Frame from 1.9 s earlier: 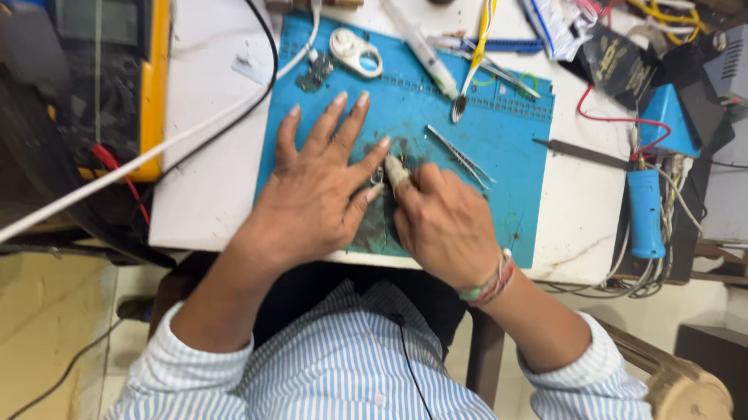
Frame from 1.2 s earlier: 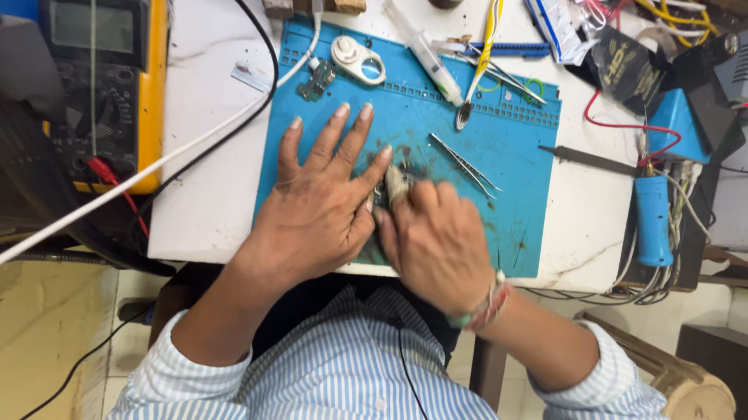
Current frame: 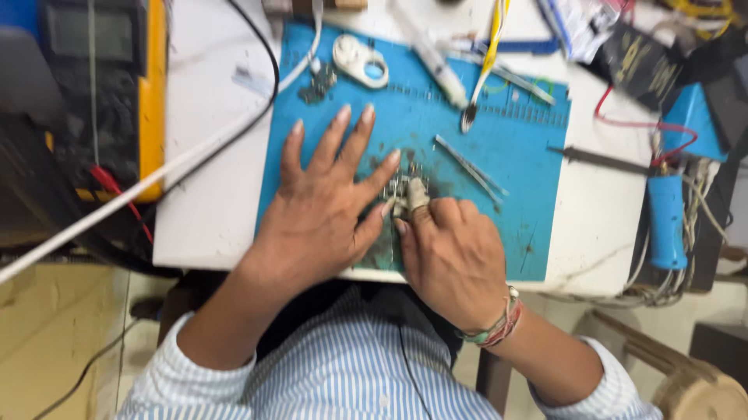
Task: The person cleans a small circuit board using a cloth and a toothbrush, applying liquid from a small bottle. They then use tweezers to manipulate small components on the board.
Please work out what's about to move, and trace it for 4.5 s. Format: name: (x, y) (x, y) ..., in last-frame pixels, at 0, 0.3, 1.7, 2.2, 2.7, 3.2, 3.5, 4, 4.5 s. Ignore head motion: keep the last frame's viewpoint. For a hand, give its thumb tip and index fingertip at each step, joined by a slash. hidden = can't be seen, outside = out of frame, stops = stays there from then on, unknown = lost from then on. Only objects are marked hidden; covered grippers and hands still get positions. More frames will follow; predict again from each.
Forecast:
small circuit board with silver shield frames: (402, 192) (407, 193) (390, 197) (392, 199) (394, 197) (391, 211) (387, 219) (382, 222) (381, 224)
small stained grey cloth: (416, 195) (412, 237) (412, 195) (417, 203) (422, 209) (439, 198) (421, 216) (408, 226) (405, 227)
left hand: (387, 205)/(395, 153) (388, 208)/(395, 155) (389, 226)/(385, 177) (388, 226)/(384, 176) (389, 224)/(384, 173) (369, 215)/(371, 221) (367, 219)/(368, 228) (369, 224)/(359, 236) (367, 219)/(357, 238)
right hand: (403, 220)/(415, 189) (418, 242)/(417, 226) (370, 262)/(415, 198) (374, 256)/(416, 210) (398, 239)/(418, 205) (435, 219)/(434, 188) (408, 247)/(419, 212) (404, 246)/(410, 227) (400, 243)/(407, 228)

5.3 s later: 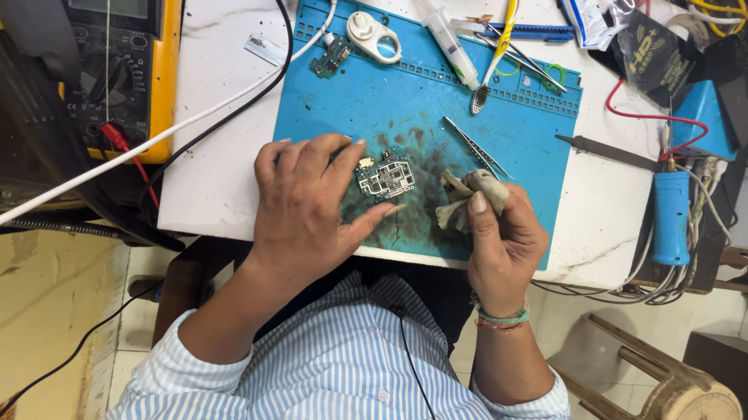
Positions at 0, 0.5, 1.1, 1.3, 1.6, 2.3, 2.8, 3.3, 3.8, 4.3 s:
small circuit board with silver shield frames: (385, 177) (381, 177) (386, 179) (386, 180) (388, 184) (386, 189) (379, 188) (381, 192) (379, 188) (386, 189)
small stained grey cloth: (473, 195) (400, 186) (418, 172) (414, 190) (460, 189) (411, 195) (394, 170) (389, 164) (393, 170) (403, 171)
left hand: (386, 209)/(360, 145) (377, 205)/(361, 158) (378, 209)/(363, 164) (384, 211)/(359, 172) (387, 230)/(369, 160) (386, 227)/(373, 162) stops
right hand: (475, 200)/(474, 182) (380, 215)/(397, 182) (390, 209)/(406, 188) (408, 209)/(423, 206) (447, 193)/(465, 192) (414, 203)/(408, 187) (403, 185)/(403, 179) (399, 177)/(396, 168) (396, 183)/(401, 177) (405, 194)/(412, 186)

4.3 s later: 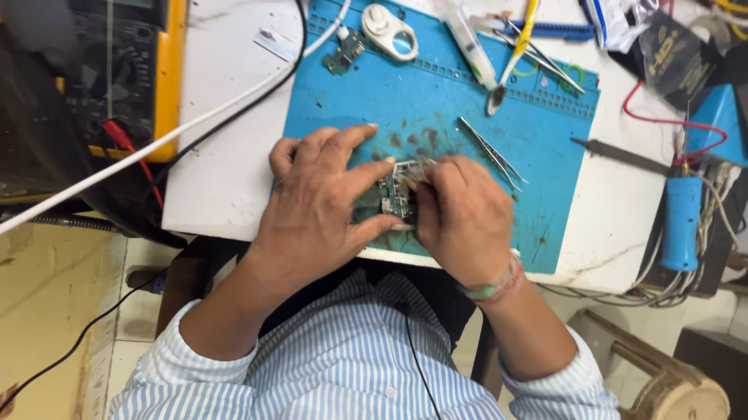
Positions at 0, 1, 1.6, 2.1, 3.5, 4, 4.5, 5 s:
small stained grey cloth: (415, 174) (418, 207) (439, 186) (427, 157) (425, 154) (409, 161) (403, 151) (401, 153)
right hand: (416, 198)/(424, 191) (427, 221)/(426, 204) (432, 202)/(433, 189) (420, 180)/(431, 176) (411, 176)/(428, 172) (418, 181)/(415, 160) (411, 179)/(408, 161) (416, 188)/(402, 158)

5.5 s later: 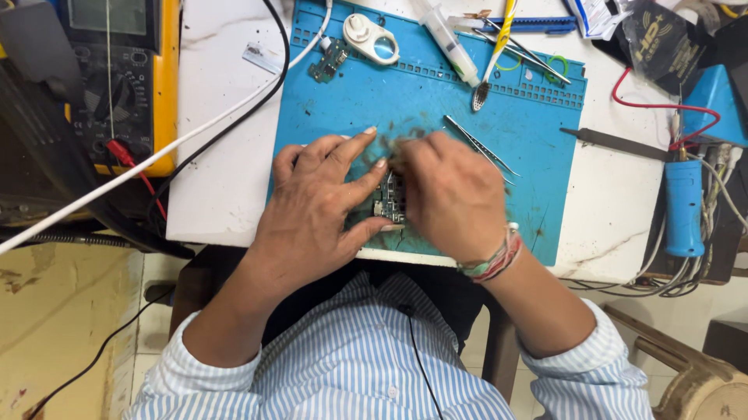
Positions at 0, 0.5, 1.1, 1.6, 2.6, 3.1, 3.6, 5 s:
small stained grey cloth: (399, 154) (398, 165) (393, 174) (387, 199) (388, 194) (395, 205) (400, 188) (419, 160)
right hand: (408, 179)/(402, 159) (408, 188)/(398, 165) (400, 192)/(399, 172) (398, 203)/(397, 186) (400, 209)/(398, 195) (404, 210)/(404, 196) (404, 206)/(407, 196) (418, 177)/(428, 175)

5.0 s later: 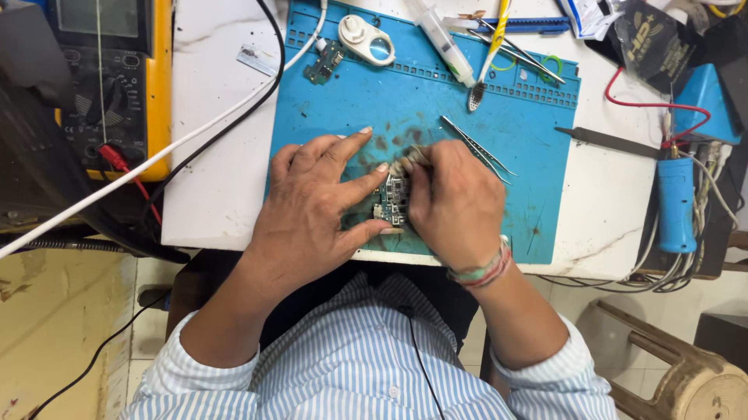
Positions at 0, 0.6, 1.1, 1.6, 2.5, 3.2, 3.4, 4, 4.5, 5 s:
small stained grey cloth: (414, 159) (399, 185) (402, 198) (402, 165) (405, 173) (409, 192) (413, 162) (414, 224) (458, 241) (405, 306)
left hand: (386, 234)/(381, 175) (380, 234)/(379, 174) (378, 235)/(379, 175) (380, 236)/(379, 175) (383, 237)/(379, 177) (385, 234)/(380, 173) (387, 235)/(381, 175) (386, 235)/(381, 174) (389, 241)/(372, 155) (397, 307)/(387, 296)
right hand: (413, 176)/(422, 173) (399, 193)/(412, 191) (397, 195)/(412, 203) (398, 180)/(413, 183) (401, 185)/(418, 190) (408, 189)/(424, 191) (412, 177)/(429, 182) (415, 235)/(426, 232) (462, 247)/(460, 244) (393, 318)/(386, 307)

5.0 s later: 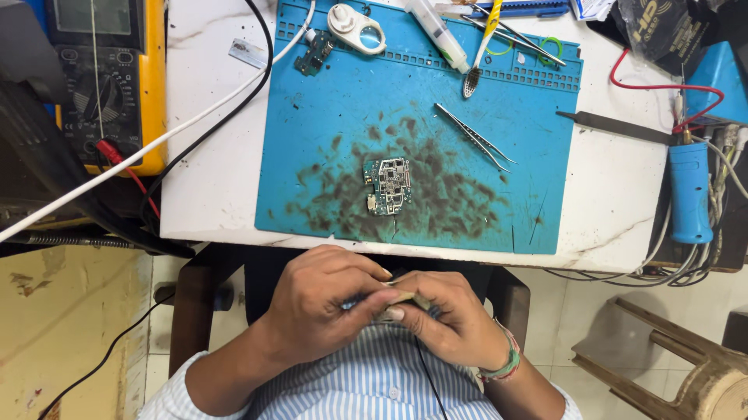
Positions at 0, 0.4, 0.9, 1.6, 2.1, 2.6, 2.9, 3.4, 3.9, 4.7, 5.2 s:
small circuit board with silver shield frames: (388, 186) (388, 186) (388, 186) (388, 186) (388, 186) (390, 192) (387, 193) (389, 192) (388, 191) (390, 190) (402, 202)
small stained grey cloth: (406, 300) (386, 288) (386, 289) (392, 313) (436, 216) (402, 218) (431, 249) (396, 210) (394, 219) (392, 212) (415, 239)
left hand: (395, 301)/(386, 290) (392, 305)/(367, 300) (359, 275)/(353, 273) (398, 299)/(387, 287) (381, 242)/(367, 190) (380, 224)/(375, 163) (380, 225)/(375, 162) (379, 227)/(376, 164) (378, 227)/(376, 164) (372, 227)/(376, 169) (382, 238)/(378, 170)
right hand: (394, 312)/(387, 301) (395, 324)/(395, 290) (415, 298)/(393, 288) (400, 332)/(398, 306) (442, 222)/(434, 204) (415, 231)/(395, 211) (422, 222)/(401, 201) (418, 234)/(393, 207) (393, 260)/(391, 201) (380, 263)/(379, 196) (437, 252)/(423, 237)

